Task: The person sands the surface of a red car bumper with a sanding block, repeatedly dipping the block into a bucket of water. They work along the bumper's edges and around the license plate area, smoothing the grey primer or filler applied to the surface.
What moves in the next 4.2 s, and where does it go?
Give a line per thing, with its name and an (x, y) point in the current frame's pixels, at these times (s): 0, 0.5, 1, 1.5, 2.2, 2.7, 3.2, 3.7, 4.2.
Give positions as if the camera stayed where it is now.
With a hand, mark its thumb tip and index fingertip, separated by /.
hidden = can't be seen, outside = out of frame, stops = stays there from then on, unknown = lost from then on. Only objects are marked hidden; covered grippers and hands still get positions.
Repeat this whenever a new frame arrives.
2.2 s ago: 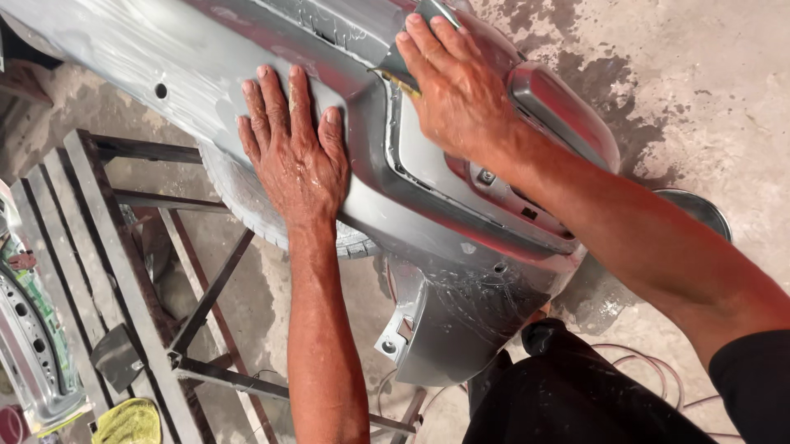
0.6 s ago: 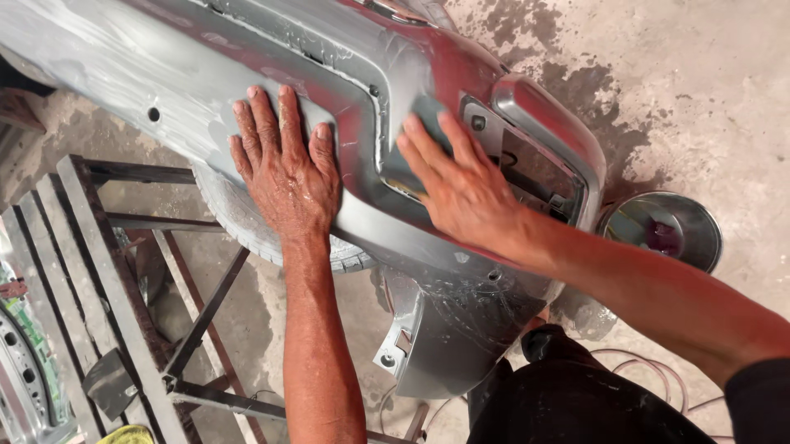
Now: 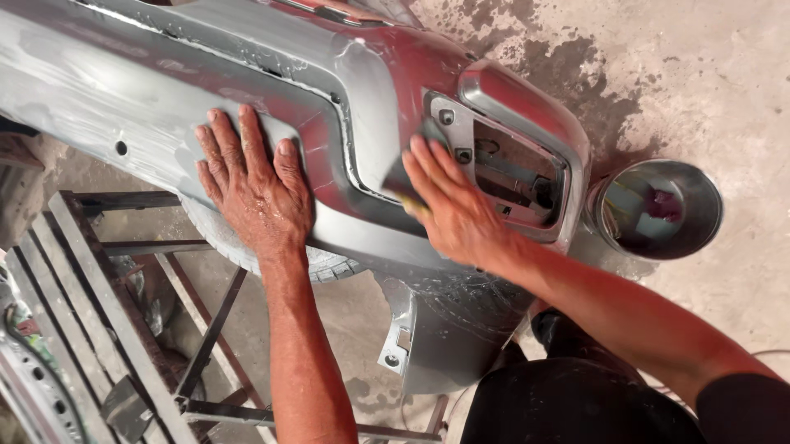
grey and yellow sanding pad: (417, 170) (404, 96) (508, 231) (492, 225) (443, 163) (392, 108) (373, 72) (374, 62) (407, 131)
left hand: (284, 137)/(242, 106) (279, 141)/(240, 110) (274, 141)/(237, 111) (283, 127)/(238, 96) (298, 118)/(255, 90) (302, 113)/(264, 91) (298, 113)/(254, 80) (295, 126)/(257, 97) (275, 151)/(243, 122)
right hand: (396, 191)/(400, 132) (391, 128)/(391, 81) (504, 253)/(489, 225) (494, 241)/(467, 224) (460, 186)/(413, 168) (423, 145)/(379, 121) (393, 105)/(352, 68) (399, 94)/(356, 54) (416, 155)/(384, 117)

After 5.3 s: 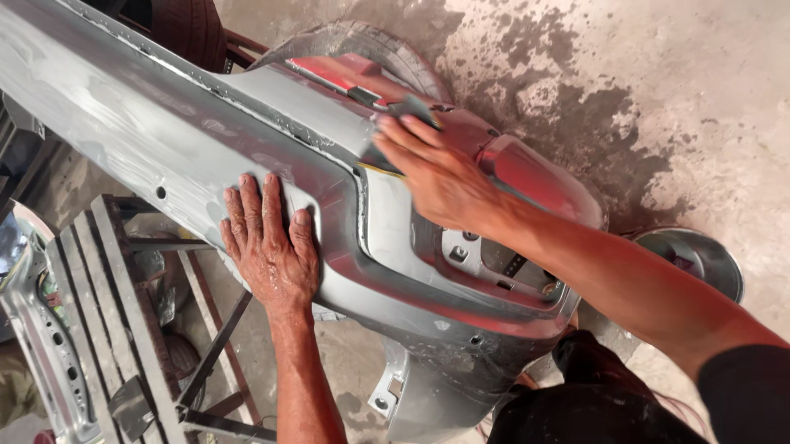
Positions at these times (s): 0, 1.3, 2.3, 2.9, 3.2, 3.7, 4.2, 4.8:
grey and yellow sanding pad: (397, 138) (422, 159) (457, 226) (445, 250) (446, 246) (435, 251) (442, 175) (451, 169)
left hand: (300, 207)/(270, 177) (299, 212)/(266, 180) (288, 201)/(266, 168) (283, 212)/(254, 178) stops
right hand: (403, 164)/(372, 128) (437, 217)/(418, 173) (460, 229)/(452, 210) (416, 252)/(438, 242) (419, 238)/(439, 234) (420, 244)/(432, 240) (422, 184)/(431, 187) (433, 177)/(445, 176)

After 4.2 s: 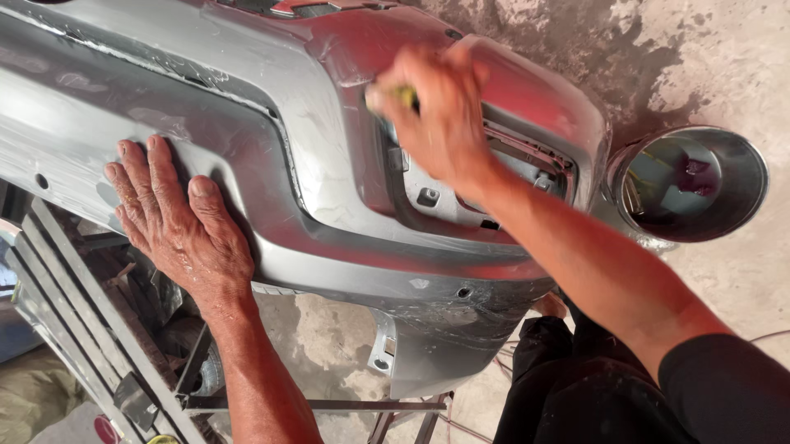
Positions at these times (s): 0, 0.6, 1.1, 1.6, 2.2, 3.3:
grey and yellow sanding pad: (394, 97) (406, 87) (430, 69) (422, 74) (451, 75) (394, 79)
left hand: (200, 175)/(156, 141) (198, 176)/(160, 141) (195, 182)/(156, 147) (196, 188)/(153, 156) (195, 192)/(151, 163) (200, 189)/(164, 159)
right hand: (372, 113)/(383, 116) (385, 103)/(400, 98) (416, 79)/(427, 70) (398, 86)/(411, 76) (426, 109)/(400, 55) (378, 131)/(329, 69)

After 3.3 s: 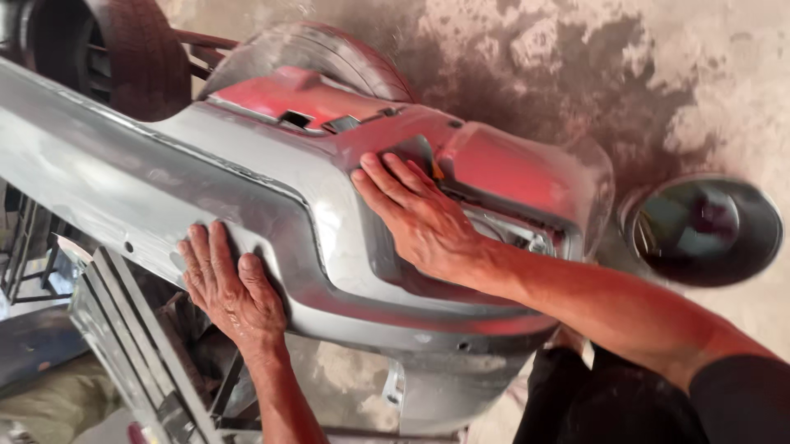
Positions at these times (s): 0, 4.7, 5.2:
grey and yellow sanding pad: (405, 163) (380, 242) (662, 269)
right hand: (391, 203)/(351, 158) (376, 256)/(392, 242) (642, 242)/(637, 238)

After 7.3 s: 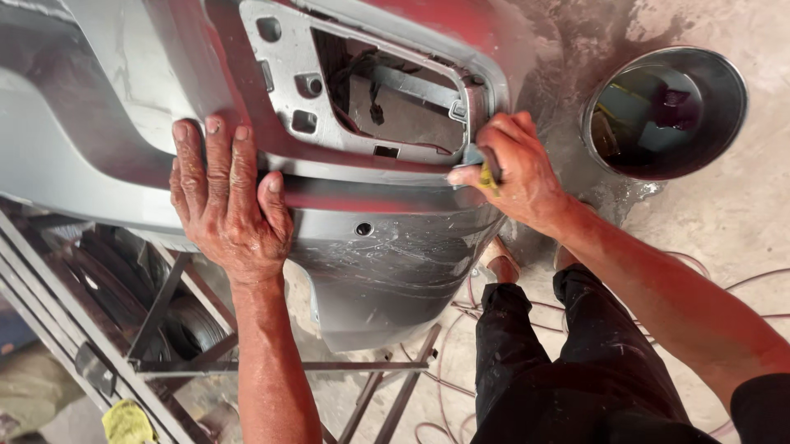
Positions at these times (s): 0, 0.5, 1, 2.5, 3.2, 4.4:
grey and yellow sanding pad: (479, 169) (445, 200) (437, 210) (408, 217) (442, 212) (463, 161)
left hand: (271, 167)/(244, 127) (260, 187)/(236, 146) (250, 192)/(223, 151) (250, 174)/(227, 130) stops
right hand: (455, 182)/(485, 157) (429, 203)/(458, 181) (416, 214)/(430, 187) (431, 225)/(412, 198) (433, 241)/(447, 189) (439, 184)/(459, 131)

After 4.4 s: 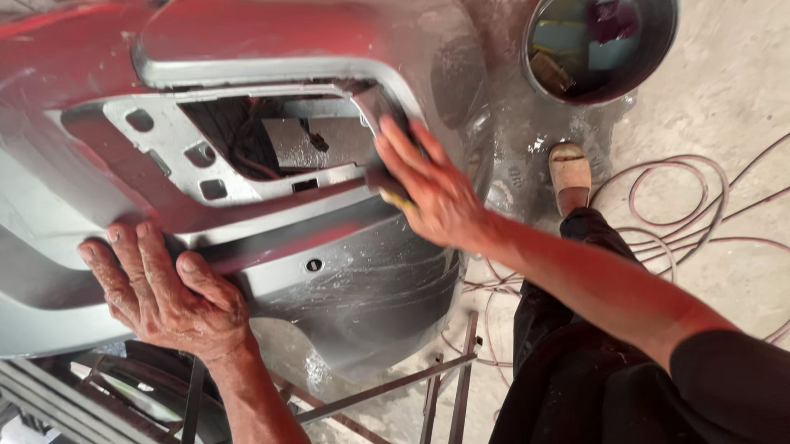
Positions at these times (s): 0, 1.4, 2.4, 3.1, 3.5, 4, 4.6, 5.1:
grey and yellow sanding pad: (393, 158) (404, 88) (403, 76) (403, 86) (386, 52) (417, 131) (391, 88) (407, 116)
left hand: (181, 253)/(148, 223) (182, 235)/(140, 206) (187, 228)/(143, 203) (190, 229)/(148, 201) (193, 227)/(154, 200) (190, 238)/(162, 210) (185, 244)/(158, 216) (183, 246)/(154, 217)
right hand: (380, 188)/(375, 132) (370, 108)/(388, 92) (362, 86)/(384, 58) (359, 91)/(377, 72) (351, 78)/(371, 46) (370, 103)/(382, 79) (374, 104)/(382, 88) (381, 121)/(390, 97)

